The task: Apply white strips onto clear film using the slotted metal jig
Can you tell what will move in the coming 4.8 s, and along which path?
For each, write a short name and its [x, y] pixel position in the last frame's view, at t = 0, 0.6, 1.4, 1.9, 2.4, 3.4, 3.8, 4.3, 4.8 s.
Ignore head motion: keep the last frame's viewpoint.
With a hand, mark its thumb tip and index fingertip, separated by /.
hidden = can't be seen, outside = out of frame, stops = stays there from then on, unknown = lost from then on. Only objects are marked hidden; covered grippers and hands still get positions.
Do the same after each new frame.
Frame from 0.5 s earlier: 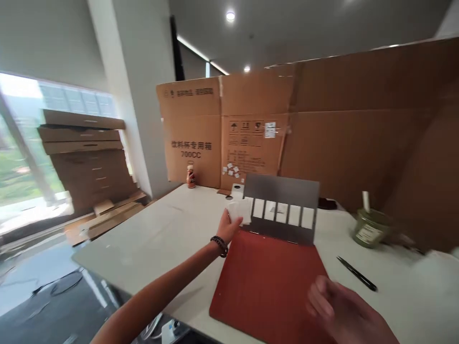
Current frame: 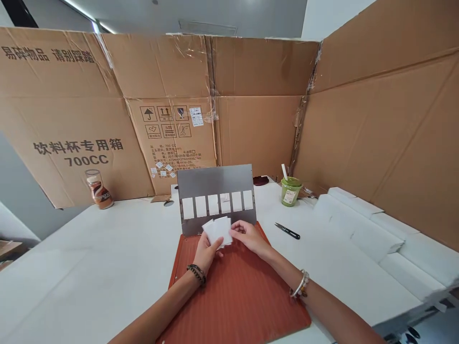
bunch of white strips: [218, 231] [221, 231] [218, 234] [220, 234] [223, 231] [228, 238] [229, 235] [234, 237] [233, 239]
left hand: [226, 234]/[218, 228] [225, 235]/[219, 229] [217, 242]/[213, 226] [221, 242]/[216, 226] [225, 239]/[217, 225] [236, 244]/[228, 232] [232, 242]/[227, 228] [232, 246]/[226, 234] [232, 247]/[229, 235]
right hand: [229, 231]/[231, 229] [234, 230]/[238, 233] [235, 235]/[238, 235] [234, 234]/[238, 235] [238, 231]/[241, 232] [234, 236]/[236, 240] [235, 234]/[237, 237] [239, 238]/[242, 236] [239, 240]/[240, 240]

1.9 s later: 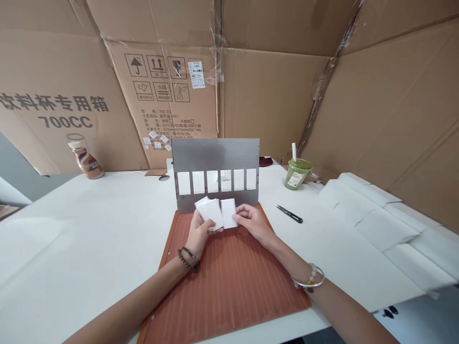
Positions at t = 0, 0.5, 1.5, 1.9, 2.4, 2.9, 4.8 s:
bunch of white strips: [217, 213] [220, 210] [226, 218] [227, 215] [232, 217] [231, 219] [223, 215]
left hand: [217, 221]/[212, 204] [222, 219]/[214, 203] [235, 225]/[226, 211] [230, 222]/[225, 207] [230, 226]/[223, 213] [229, 227]/[226, 215] [223, 216]/[227, 213]

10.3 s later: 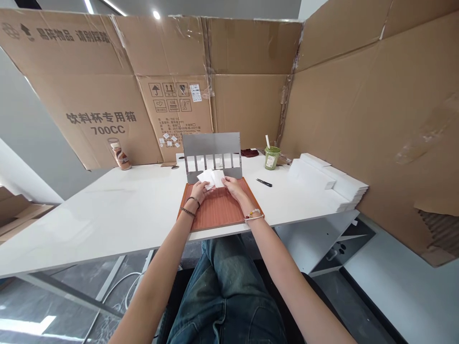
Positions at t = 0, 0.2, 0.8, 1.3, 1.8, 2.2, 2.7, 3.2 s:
right hand: [221, 177]/[219, 177] [221, 177]/[220, 178] [222, 176]/[221, 176] [223, 176]/[222, 176] [227, 174]/[227, 175] stops

